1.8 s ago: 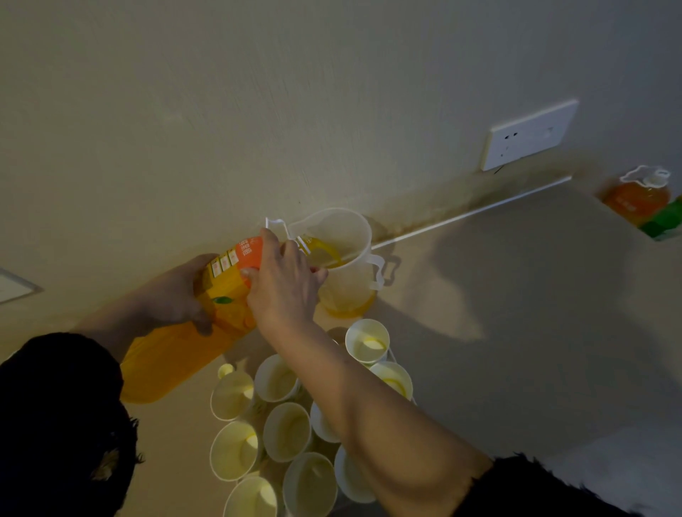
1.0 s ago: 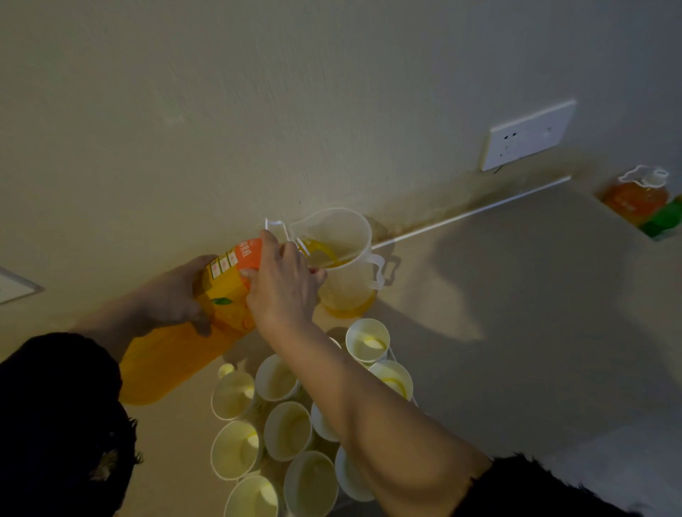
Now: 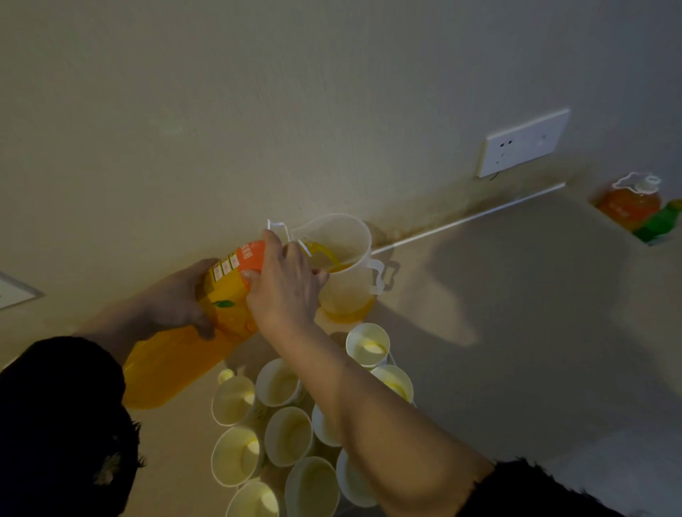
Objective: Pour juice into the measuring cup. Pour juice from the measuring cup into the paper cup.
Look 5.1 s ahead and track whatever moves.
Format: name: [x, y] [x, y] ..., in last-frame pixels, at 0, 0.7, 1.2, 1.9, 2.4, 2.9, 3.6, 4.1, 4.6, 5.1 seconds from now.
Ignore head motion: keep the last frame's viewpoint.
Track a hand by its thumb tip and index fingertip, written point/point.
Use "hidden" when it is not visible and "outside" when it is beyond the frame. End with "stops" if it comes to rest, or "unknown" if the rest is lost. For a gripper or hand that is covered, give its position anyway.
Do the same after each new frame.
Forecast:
large orange juice bottle: [213, 327] [214, 304] [207, 260] [243, 289] [229, 279] [221, 279] stops
clear plastic measuring cup: [342, 269] [342, 269] [342, 269] [342, 269] [342, 269] [342, 269] [342, 269] [338, 269] [343, 255] [295, 256]
left hand: [221, 341]/[233, 269] [224, 328]/[230, 248] [202, 304]/[181, 231] [117, 303]/[144, 310] [105, 351]/[135, 348] [118, 350]/[142, 349] [174, 314]/[199, 316] [197, 327]/[223, 326] [167, 368]/[197, 362] [133, 373]/[171, 361]
right hand: [247, 264]/[270, 222] [242, 205]/[245, 165] [103, 73]/[103, 77] [159, 189]/[146, 193] [164, 181]/[153, 167] [128, 217]/[134, 221] [336, 215]/[351, 208] [361, 248]/[364, 278] [366, 219]/[365, 238] [305, 200]/[321, 216]

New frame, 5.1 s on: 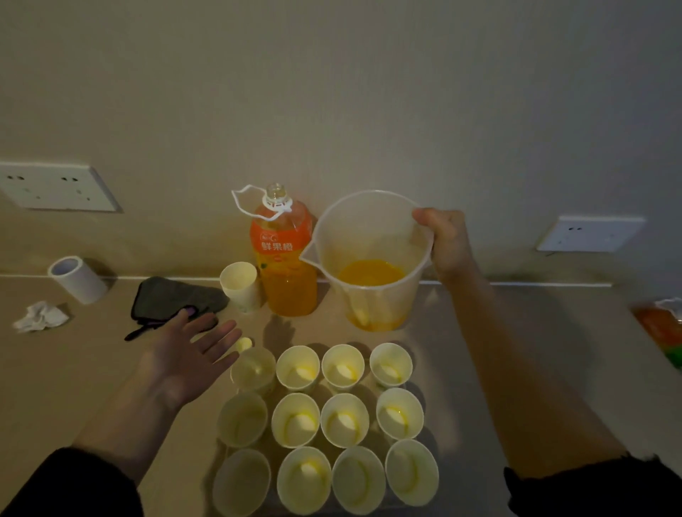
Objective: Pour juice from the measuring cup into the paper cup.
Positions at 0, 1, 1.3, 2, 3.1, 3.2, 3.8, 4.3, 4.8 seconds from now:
clear plastic measuring cup: [374, 260] [315, 295] [312, 297] [307, 306] [296, 313] stops
left hand: [194, 309]/[221, 312] [162, 348]/[195, 342] [165, 361]/[197, 352] [173, 367]/[206, 360] [182, 365]/[214, 365] [182, 365]/[214, 365] [181, 366]/[215, 364] [178, 369]/[214, 366] [177, 373]/[214, 370]
right hand: [405, 216]/[414, 234] [317, 257]/[349, 268] [310, 266]/[338, 275] [292, 279]/[320, 288] [276, 288]/[312, 294] [273, 288]/[310, 294] [269, 292]/[310, 294] stops

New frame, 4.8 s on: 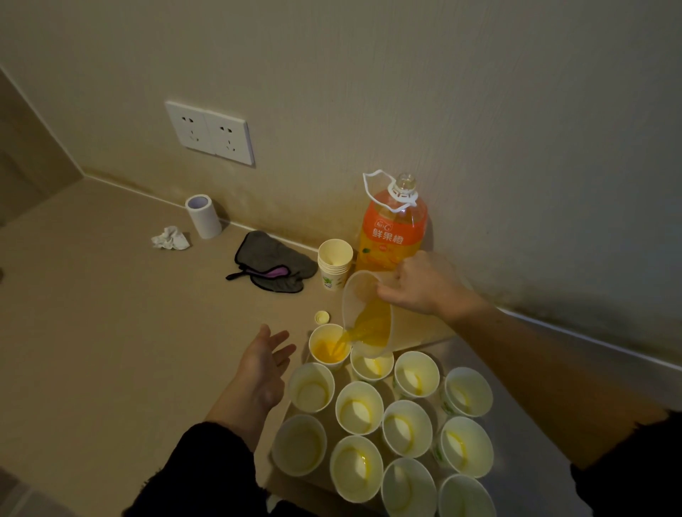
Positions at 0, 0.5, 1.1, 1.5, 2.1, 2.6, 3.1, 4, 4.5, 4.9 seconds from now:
clear plastic measuring cup: [402, 312] [402, 313] [402, 312] [403, 312] [403, 314] [401, 313] [398, 309] [446, 321] [456, 333] [456, 335]
left hand: [269, 324]/[296, 331] [269, 324]/[296, 331] [272, 324]/[299, 330] [275, 323]/[300, 330] [275, 324]/[299, 331] [274, 322]/[299, 329] [278, 312]/[301, 315] [305, 316]/[326, 322] [308, 329]/[332, 333] [310, 332]/[332, 337]
right hand: [368, 280]/[409, 291] [369, 281]/[409, 293] [366, 279]/[408, 292] [368, 278]/[408, 291] [367, 279]/[407, 292] [365, 278]/[403, 291] [367, 276]/[407, 290] [427, 288]/[462, 301] [431, 305]/[463, 310] [418, 305]/[459, 312]

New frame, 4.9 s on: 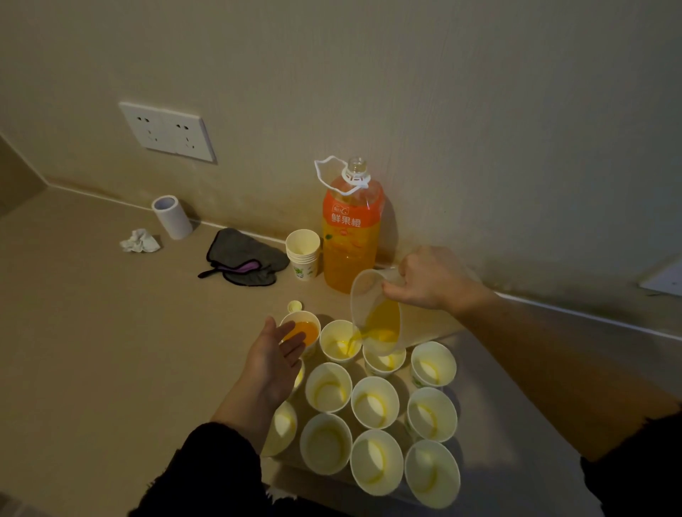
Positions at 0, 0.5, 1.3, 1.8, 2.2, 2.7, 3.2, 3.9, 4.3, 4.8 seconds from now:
clear plastic measuring cup: [411, 308] [408, 307] [407, 308] [410, 307] [409, 306] [405, 305] [403, 307] [406, 303] [443, 306] [463, 322]
left hand: [274, 318]/[299, 322] [268, 319]/[295, 323] [266, 319]/[293, 324] [267, 319]/[295, 323] [268, 318]/[296, 323] [267, 319]/[294, 324] [266, 319]/[293, 324] [294, 307]/[318, 315] [328, 309]/[351, 323] [332, 316]/[351, 334]
right hand: [373, 282]/[414, 286] [371, 278]/[408, 283] [367, 282]/[406, 286] [367, 275]/[408, 281] [368, 275]/[407, 282] [364, 274]/[403, 283] [360, 277]/[401, 285] [388, 274]/[421, 284] [436, 277]/[471, 285] [431, 290]/[470, 299]

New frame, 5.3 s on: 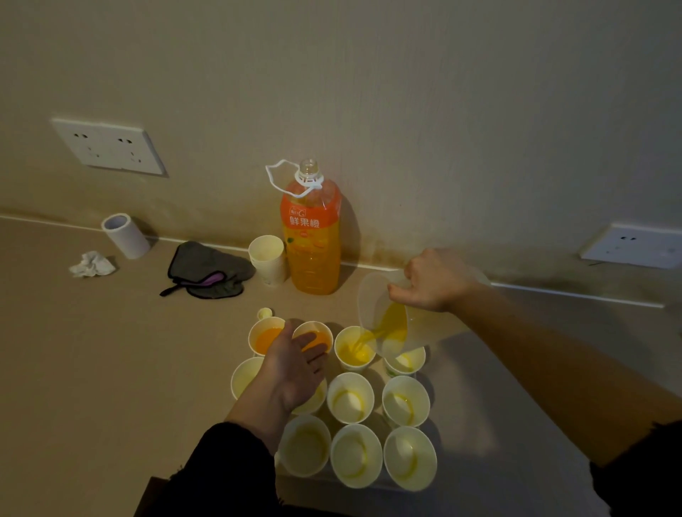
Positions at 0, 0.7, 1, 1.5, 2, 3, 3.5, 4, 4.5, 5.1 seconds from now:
clear plastic measuring cup: [419, 305] [420, 307] [421, 307] [423, 309] [424, 306] [422, 307] [433, 310] [474, 328] stops
left hand: [296, 319]/[322, 334] [297, 319]/[322, 334] [296, 320]/[320, 334] [298, 320]/[324, 335] [298, 319]/[325, 336] [301, 320]/[329, 336] [316, 318]/[341, 334] [331, 321]/[358, 337] [323, 323]/[350, 338] [318, 321]/[347, 337]
right hand: [382, 280]/[414, 279] [381, 282]/[414, 281] [381, 283]/[418, 284] [380, 284]/[418, 283] [382, 282]/[421, 282] [379, 284]/[418, 285] [419, 279]/[457, 289] [438, 285]/[472, 296] [427, 295]/[462, 297] [422, 295]/[461, 298]

